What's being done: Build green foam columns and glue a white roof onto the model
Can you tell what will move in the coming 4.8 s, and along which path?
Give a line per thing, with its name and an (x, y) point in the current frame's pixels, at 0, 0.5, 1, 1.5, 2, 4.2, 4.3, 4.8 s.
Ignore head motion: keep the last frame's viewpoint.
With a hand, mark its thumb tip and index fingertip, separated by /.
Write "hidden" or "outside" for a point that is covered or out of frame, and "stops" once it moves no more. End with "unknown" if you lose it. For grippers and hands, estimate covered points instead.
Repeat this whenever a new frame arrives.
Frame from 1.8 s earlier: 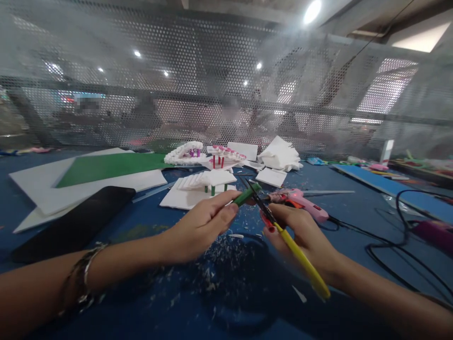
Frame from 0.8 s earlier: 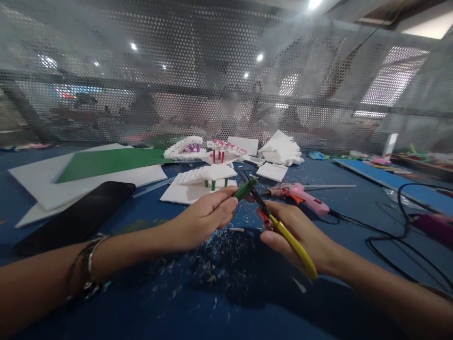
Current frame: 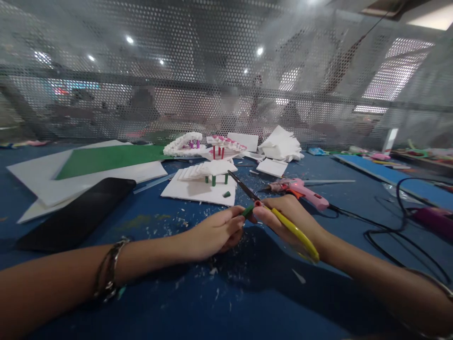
green foam column: (248, 212) (233, 211) (224, 187) (225, 190) (228, 181) (218, 183) (212, 190) (205, 200)
scissors with red and yellow handles: (272, 210) (283, 203) (259, 238) (258, 238) (258, 238) (258, 241) (255, 238) (262, 218)
left hand: (248, 219)/(251, 229) (245, 205)/(244, 222) (231, 183)/(233, 186) (226, 188)/(225, 185) (215, 184)/(218, 167) (222, 185)/(223, 199) (215, 195)/(218, 208) (207, 205)/(212, 220)
right hand: (249, 205)/(270, 226) (266, 207)/(286, 218) (269, 234)/(262, 233) (223, 195)/(223, 198) (227, 187)/(228, 192) (279, 254)/(270, 244) (281, 248)/(271, 244) (245, 233)/(254, 226)

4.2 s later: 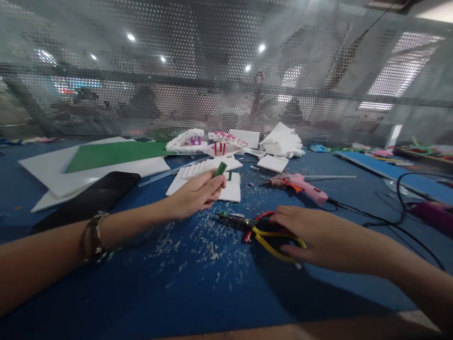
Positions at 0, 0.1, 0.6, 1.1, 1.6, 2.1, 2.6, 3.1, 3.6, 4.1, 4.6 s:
green foam column: (219, 174) (213, 181) (206, 189) (217, 200) (216, 200) (215, 207) (221, 214) (232, 180) stops
scissors with red and yellow handles: (257, 230) (255, 228) (262, 209) (256, 218) (257, 218) (260, 219) (259, 214) (260, 226) stops
left hand: (223, 176)/(224, 189) (216, 186)/(219, 198) (208, 193)/(213, 208) (218, 202)/(226, 213) (218, 202)/(225, 209) (217, 204)/(223, 214) (222, 213)/(225, 230) (236, 181)/(236, 185) (222, 179)/(231, 157) (223, 170)/(229, 160) (224, 169)/(228, 159)
right hand: (277, 242)/(269, 232) (279, 236)/(269, 233) (245, 221)/(254, 216) (237, 230)/(245, 230) (232, 229)/(258, 233) (235, 220)/(265, 235) (240, 220)/(267, 230) (242, 203)/(237, 188) (232, 184)/(232, 190) stops

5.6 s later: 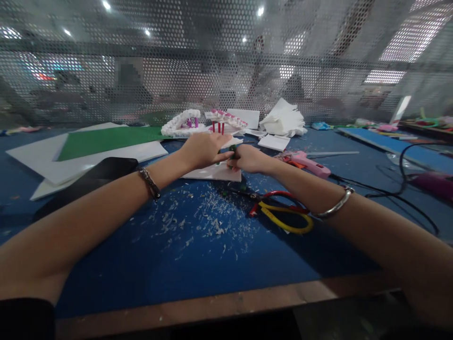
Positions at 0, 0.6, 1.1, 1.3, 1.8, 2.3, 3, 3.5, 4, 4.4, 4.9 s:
green foam column: (234, 155) (235, 155) (231, 157) (230, 157) (230, 157) (231, 155) (237, 157) (258, 159) (267, 168) (266, 172) (268, 174)
white foam staircase model with green columns: (209, 165) (209, 163) (208, 164) (208, 165) (208, 165) (206, 162) (206, 161) (206, 162) (207, 161) (208, 162) (209, 154)
left hand: (231, 152)/(229, 137) (228, 150)/(232, 138) (228, 146)/(229, 139) (228, 146)/(229, 139) (228, 151)/(235, 138) (213, 151)/(230, 127) (210, 156)/(229, 137) (217, 159)/(231, 135) (216, 155)/(226, 128) (219, 158)/(228, 137) (218, 139)/(219, 132)
right hand: (231, 163)/(228, 170) (229, 156)/(228, 162) (225, 157)/(225, 164) (225, 157)/(225, 164) (229, 164)/(226, 167) (229, 168)/(227, 167) (235, 167)/(239, 171) (262, 171)/(265, 172) (270, 179)/(271, 179) (271, 181)/(268, 182) (274, 182)/(273, 184)

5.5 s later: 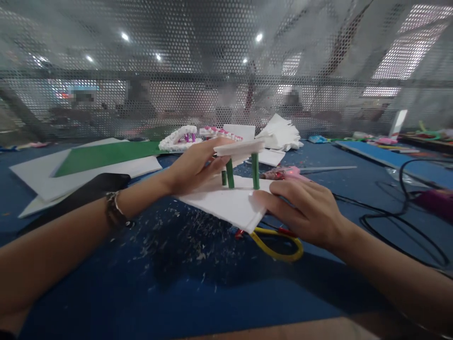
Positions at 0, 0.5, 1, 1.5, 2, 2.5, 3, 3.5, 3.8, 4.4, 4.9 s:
white foam staircase model with green columns: (223, 188) (224, 191) (215, 174) (210, 181) (212, 196) stops
pink hot glue gun: (290, 175) (290, 175) (290, 175) (290, 174) (292, 165) (264, 176) (255, 177) (255, 176) (256, 176) (260, 175) (268, 174)
left hand: (227, 158)/(238, 148) (227, 155)/(238, 144) (213, 146)/(223, 135) (210, 161)/(218, 152) (220, 179)/(225, 168) (221, 174)/(223, 165) (220, 172)/(222, 162) (220, 172)/(222, 162) (220, 173)/(222, 163) (221, 177)/(223, 165) (221, 179)/(228, 165)
right hand: (268, 200)/(259, 203) (269, 205)/(255, 206) (316, 166)/(321, 172) (298, 177)/(302, 189) (301, 179)/(308, 185) (266, 195)/(282, 195) (254, 195)/(271, 187) (255, 196)/(271, 180) (256, 194)/(271, 179) (261, 192)/(275, 185) (268, 190)/(281, 187)

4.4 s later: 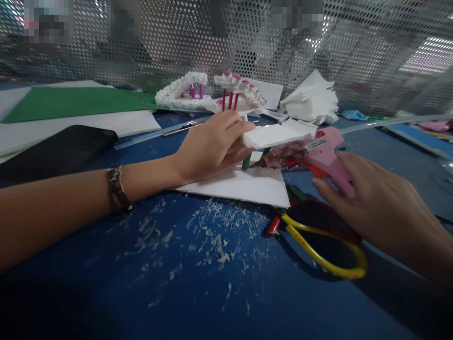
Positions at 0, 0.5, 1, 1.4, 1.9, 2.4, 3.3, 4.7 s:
green foam column: (299, 194) (299, 194) (299, 194) (299, 194) (299, 194) (299, 194) (311, 149) (284, 148)
scissors with red and yellow handles: (291, 218) (291, 218) (291, 218) (291, 218) (291, 218) (291, 218) (291, 218) (412, 187)
white foam staircase model with green columns: (236, 172) (237, 171) (231, 167) (229, 168) (229, 165) (227, 146) (207, 122) (207, 122)
pink hot glue gun: (315, 152) (330, 151) (333, 151) (354, 148) (376, 154) (387, 156) (403, 155) (403, 155)
left hand: (251, 149)/(253, 131) (249, 152)/(259, 132) (247, 147)/(267, 118) (229, 149)/(273, 136) (232, 148)/(275, 133) (224, 138)/(243, 113) (277, 135)/(271, 124) (278, 162)/(285, 182)
right hand: (315, 178)/(322, 168) (328, 176)/(333, 172) (326, 180)/(342, 179) (345, 170)/(380, 181) (363, 167)/(382, 174) (374, 153)/(362, 157) (296, 179)/(297, 181) (410, 223)/(309, 190)

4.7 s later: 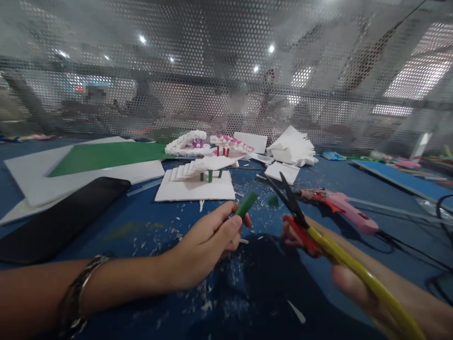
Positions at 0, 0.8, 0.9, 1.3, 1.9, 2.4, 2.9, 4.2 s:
green foam column: (245, 207) (255, 221) (255, 222) (254, 221) (252, 221) (250, 217) (248, 215) (224, 176)
scissors with red and yellow handles: (316, 238) (311, 266) (311, 267) (306, 262) (307, 257) (299, 224) (307, 253) (307, 253)
left hand: (244, 215)/(250, 230) (254, 228)/(266, 245) (253, 227)/(266, 244) (250, 228)/(263, 243) (249, 228)/(258, 248) (249, 226)/(253, 239) (251, 226)/(249, 243) (192, 184)/(197, 164)
right hand: (311, 265)/(274, 235) (309, 296)/(302, 289) (309, 294)/(304, 287) (282, 275)/(313, 284) (282, 259)/(322, 287) (295, 229)/(311, 240) (294, 236)/(285, 226) (224, 179)/(223, 185)

